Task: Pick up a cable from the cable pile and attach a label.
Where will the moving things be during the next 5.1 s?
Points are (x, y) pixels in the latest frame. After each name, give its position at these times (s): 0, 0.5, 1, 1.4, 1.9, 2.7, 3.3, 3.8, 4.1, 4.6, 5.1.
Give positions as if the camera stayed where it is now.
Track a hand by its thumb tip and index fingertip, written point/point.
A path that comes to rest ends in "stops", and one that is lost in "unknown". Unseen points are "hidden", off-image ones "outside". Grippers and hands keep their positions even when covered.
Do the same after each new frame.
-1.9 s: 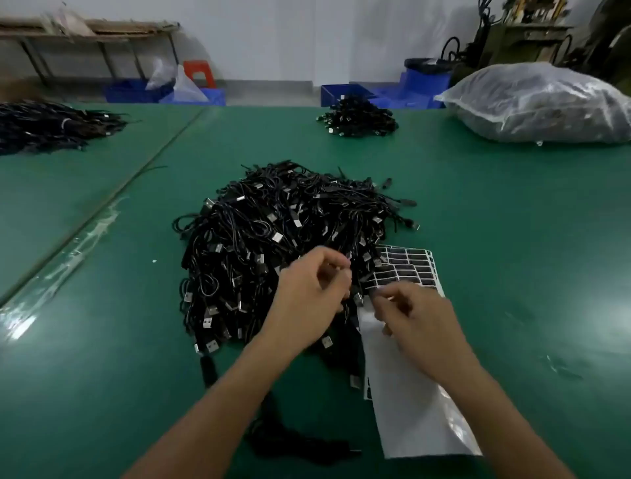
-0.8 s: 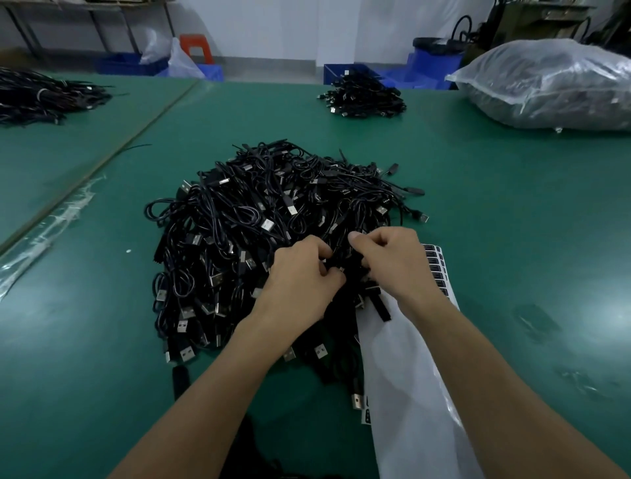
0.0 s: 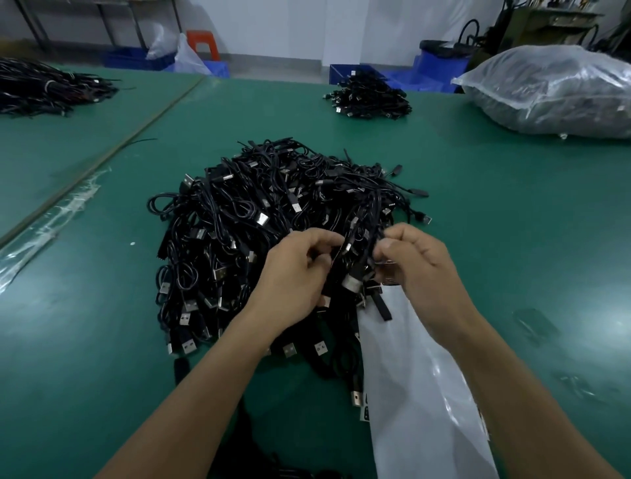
black USB cable: (365, 240) (310, 282) (327, 184) (388, 254) (387, 267) (385, 259) (384, 256) stops
white backing sheet with black labels: (414, 375) (414, 375) (414, 375) (414, 365) (418, 362) (418, 358) (408, 362) stops
left hand: (327, 254)/(344, 243) (323, 222)/(347, 236) (320, 188)/(357, 198) (391, 260)/(380, 284) (364, 293)/(368, 284) (392, 284)/(367, 279) (393, 279)/(367, 279) (397, 284)/(369, 279) (392, 285)/(367, 277) (379, 273)/(365, 276) (394, 285)/(366, 276)
right hand: (379, 244)/(373, 261) (324, 320)/(334, 331) (425, 261)/(423, 263) (424, 245)/(428, 250) (393, 274)/(404, 280) (397, 288)/(403, 265) (394, 284)/(395, 275) (395, 284)/(406, 266) (391, 288)/(395, 270) (393, 286)/(399, 271) (393, 287)/(402, 274)

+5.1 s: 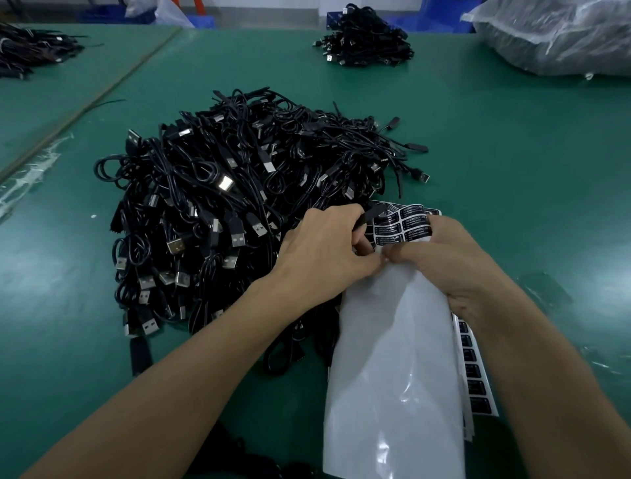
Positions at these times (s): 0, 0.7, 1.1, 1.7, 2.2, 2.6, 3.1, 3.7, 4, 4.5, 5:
black USB cable: (368, 214) (365, 212) (338, 185) (334, 189) (339, 191) (351, 194) (349, 200) (333, 201) (327, 208) (325, 209) (314, 199)
small black label sticker: hidden (371, 242) (363, 229) (369, 232) (373, 227) (392, 213) (388, 210) (380, 213) (356, 237) (358, 237) (354, 218)
left hand: (381, 251)/(348, 243) (358, 236)/(342, 237) (344, 220)/(324, 218) (357, 225)/(324, 218) (366, 227)/(327, 220) (343, 205)/(341, 234) (339, 201)/(360, 218) (329, 212)/(341, 213) (337, 232)/(349, 190) (351, 230)/(345, 200) (342, 213)/(327, 189)
right hand: (381, 253)/(392, 239) (392, 253)/(401, 243) (371, 252)/(384, 230) (380, 228)/(378, 220) (376, 221)/(367, 226) (382, 219)/(391, 202) (383, 214)/(387, 200) (375, 226)/(375, 207) (359, 238)/(363, 217) (362, 237)/(381, 205) (351, 229)/(351, 232)

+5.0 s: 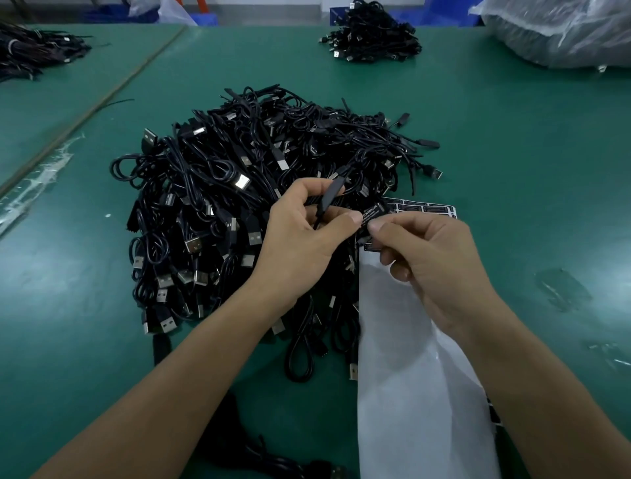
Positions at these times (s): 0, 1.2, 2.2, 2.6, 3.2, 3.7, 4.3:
black USB cable: (329, 197) (365, 218) stops
left hand: (358, 211)/(343, 187) (362, 224)/(369, 221) (360, 229)/(372, 221) (362, 228)/(373, 222) stops
right hand: (367, 227)/(368, 230) (375, 214)/(374, 215) stops

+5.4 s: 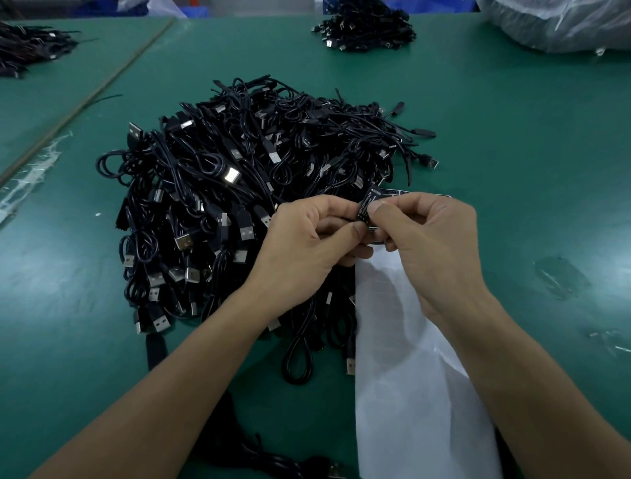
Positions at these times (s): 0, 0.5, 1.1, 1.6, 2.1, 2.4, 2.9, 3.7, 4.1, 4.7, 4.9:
right hand: (371, 206)/(369, 211) (371, 203)/(371, 210) (372, 205)/(371, 210) (371, 203)/(371, 211) (374, 207)/(372, 214) (373, 206)/(373, 215) (373, 204)/(372, 212) (374, 209)/(373, 215) (371, 204)/(373, 214) (364, 195)/(390, 216) (364, 202)/(384, 183)

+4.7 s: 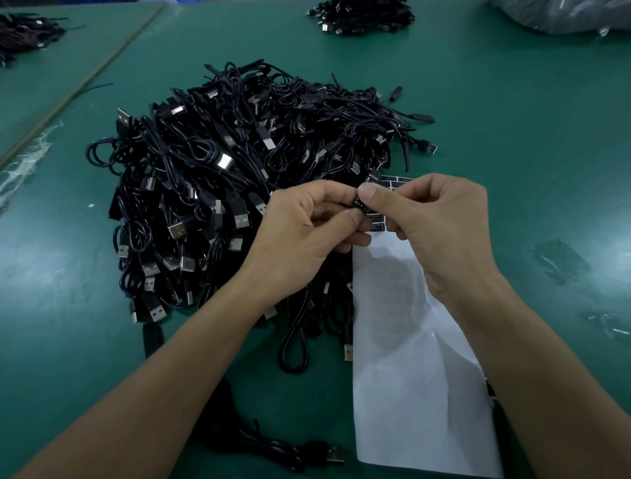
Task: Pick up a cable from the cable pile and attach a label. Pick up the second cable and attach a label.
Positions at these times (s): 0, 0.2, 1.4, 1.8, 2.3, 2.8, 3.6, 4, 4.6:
black USB cable: (359, 204) (359, 205) (362, 207) (305, 233) (439, 180) (473, 140) (482, 152) stops
black USB cable: hidden hidden hidden hidden hidden hidden (340, 145) (308, 166) (312, 130)
small black label sticker: (362, 201) (362, 201) (367, 205) (334, 139) hidden hidden hidden hidden hidden
left hand: (358, 212)/(367, 202) (356, 212)/(366, 204) (357, 213)/(358, 209) (327, 146)/(327, 161) (289, 104)/(293, 104) (309, 150)/(316, 155) (313, 154)/(324, 145) (285, 103)/(319, 162) (322, 136)/(333, 123)
right hand: (361, 180)/(387, 201) (361, 188)/(381, 168) (378, 190)/(367, 206) (297, 253)/(299, 237) (422, 150)/(406, 166) (479, 144)/(478, 177) (361, 131)/(351, 120) (332, 183)/(317, 171) (339, 141)/(319, 132)

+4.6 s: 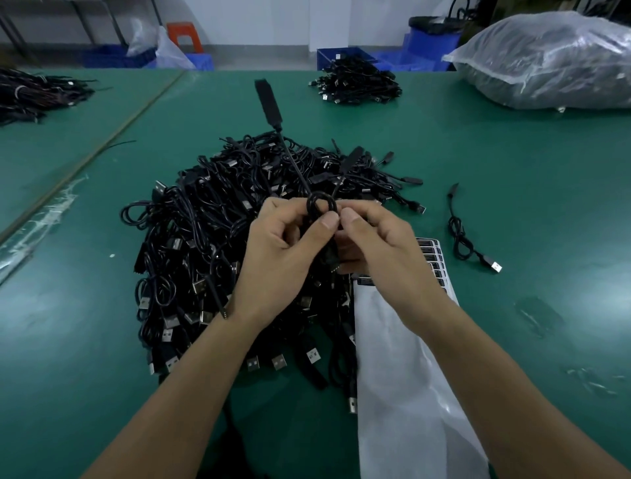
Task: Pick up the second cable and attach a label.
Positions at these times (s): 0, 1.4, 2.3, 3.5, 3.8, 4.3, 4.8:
black USB cable: (320, 205) (336, 221) (387, 247) (388, 229) (406, 244) (395, 250) (403, 251)
white backing sheet with black labels: (409, 370) (409, 370) (415, 362) (424, 366) (431, 364) (414, 370) (426, 371)
left hand: (330, 212)/(339, 203) (319, 206)/(349, 243) (410, 288)/(377, 270) (412, 273)/(380, 252) (421, 284)/(404, 267) (396, 295)/(386, 274) (408, 285)/(395, 274)
right hand: (343, 213)/(326, 206) (379, 222)/(356, 211) (437, 250)/(437, 239) (411, 276)/(421, 242) (414, 269)/(406, 259) (428, 294)/(426, 268) (428, 282)/(422, 269)

